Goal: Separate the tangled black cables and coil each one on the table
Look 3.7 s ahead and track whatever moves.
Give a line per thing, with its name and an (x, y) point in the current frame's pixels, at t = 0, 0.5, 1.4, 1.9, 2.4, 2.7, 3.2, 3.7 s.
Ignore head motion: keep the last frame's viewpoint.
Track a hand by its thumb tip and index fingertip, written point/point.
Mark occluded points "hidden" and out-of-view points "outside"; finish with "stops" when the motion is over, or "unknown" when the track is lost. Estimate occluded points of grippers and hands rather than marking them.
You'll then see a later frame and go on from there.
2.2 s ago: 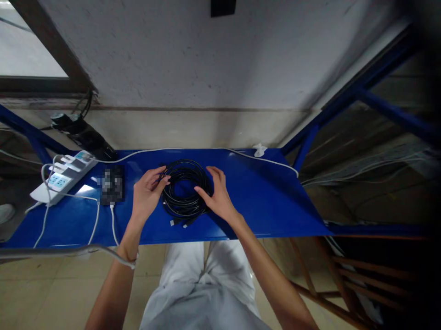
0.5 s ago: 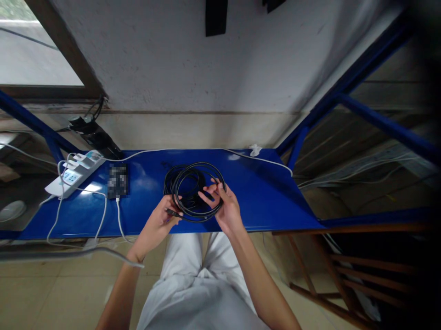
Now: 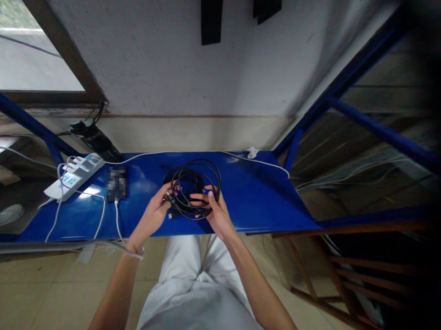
single coiled black cable: (196, 188) (210, 186) (211, 186) (207, 188) (209, 187) (210, 182) (205, 182) (197, 193)
smartphone with white charging lead: (117, 183) (118, 181) (97, 167) (80, 157) (90, 159) (90, 164) stops
left hand: (172, 198)/(175, 181) (130, 177)/(107, 174) unknown
right hand: (210, 190)/(205, 188) (224, 189)/(219, 186) (224, 188)/(220, 185) (220, 190)/(216, 186) (221, 190)/(217, 186) (222, 186)/(218, 182) (218, 187)/(213, 182) (206, 200)/(208, 187)

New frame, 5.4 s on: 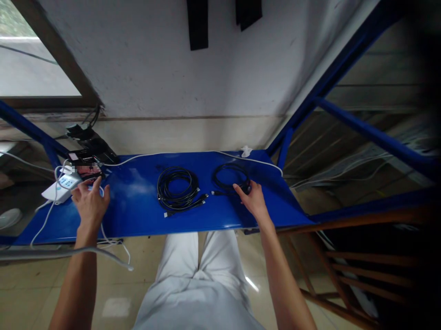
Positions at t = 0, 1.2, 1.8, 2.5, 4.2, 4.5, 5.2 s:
single coiled black cable: (230, 180) (230, 183) (185, 180) hidden hidden hidden hidden
bundle of tangled black cables: (178, 189) (178, 189) (177, 190) (200, 192) (224, 192) stops
left hand: (109, 186)/(101, 177) (110, 187)/(103, 178) (115, 178)/(105, 169) (91, 184)/(82, 173) unknown
right hand: (234, 185)/(245, 180) (220, 198)/(226, 193) (171, 200)/(182, 193) (192, 219)/(202, 204) unknown

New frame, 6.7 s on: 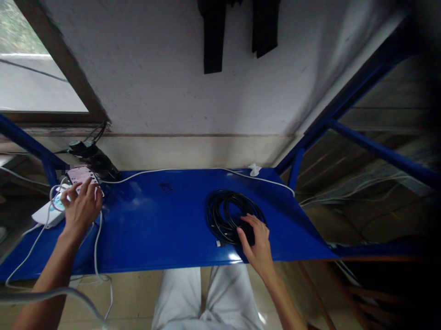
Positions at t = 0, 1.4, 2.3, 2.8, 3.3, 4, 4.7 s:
left hand: (100, 192)/(99, 185) (145, 217)/(145, 209) (146, 217)/(146, 209) (133, 213)/(133, 206) (84, 204)/(86, 192) (85, 206)/(84, 194) (88, 207)/(87, 196)
right hand: (239, 229)/(242, 218) (229, 231)/(232, 221) (258, 238)/(251, 228) (247, 227)/(241, 219) stops

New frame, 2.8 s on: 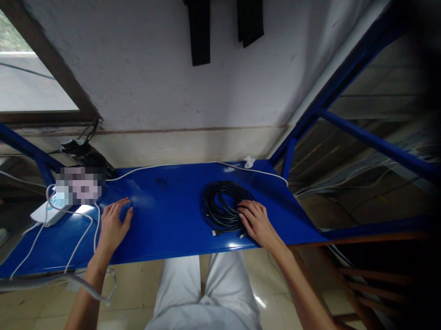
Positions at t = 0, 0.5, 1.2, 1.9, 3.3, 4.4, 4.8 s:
single coiled black cable: hidden hidden hidden hidden hidden (246, 187) (228, 170)
left hand: (131, 209)/(131, 201) (82, 201)/(84, 191) (83, 203)/(82, 192) (86, 205)/(84, 194) (97, 199)/(96, 187) (135, 209)/(137, 198) (164, 221)/(168, 205)
right hand: (241, 216)/(236, 209) (243, 215)/(237, 207) (241, 216)/(237, 207) (242, 216)/(238, 207) (240, 218)/(236, 210) (248, 209)/(243, 201) (228, 206)/(222, 195)

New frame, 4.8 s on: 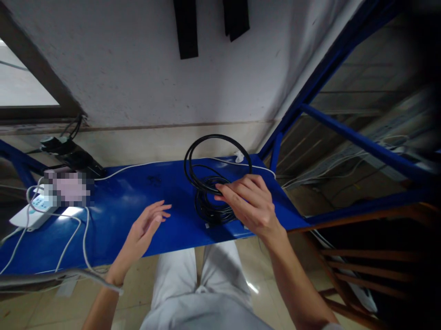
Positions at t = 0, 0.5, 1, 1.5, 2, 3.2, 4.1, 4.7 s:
single coiled black cable: (218, 163) (212, 136) (309, 49) outside (157, 209) (171, 206) stops
left hand: (157, 217)/(161, 201) (189, 204)/(187, 185) (187, 179)/(189, 174) (226, 216)/(219, 182) (152, 234)/(160, 230) (78, 200)/(77, 201) (85, 210)/(83, 206) (78, 211)/(77, 204)
right hand: (219, 197)/(212, 186) (213, 191)/(201, 179) (283, 151)/(278, 117) (255, 157)/(242, 102) (162, 227)/(157, 226) (203, 226)/(194, 222) (204, 235)/(204, 240) (217, 227)/(225, 211)

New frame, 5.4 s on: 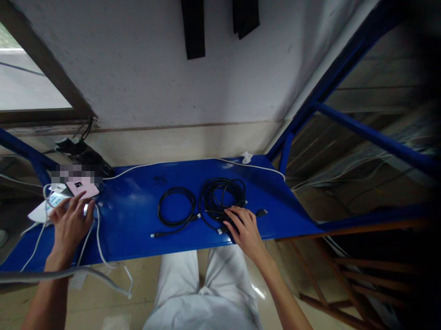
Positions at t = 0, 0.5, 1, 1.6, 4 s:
left hand: (94, 206)/(94, 199) (100, 199)/(100, 195) (84, 184)/(83, 180) (83, 202)/(82, 194) (107, 215)/(112, 205)
right hand: (228, 222)/(224, 210) (229, 217)/(223, 208) (228, 217)/(223, 210) (228, 217)/(223, 209) (189, 231)/(207, 226)

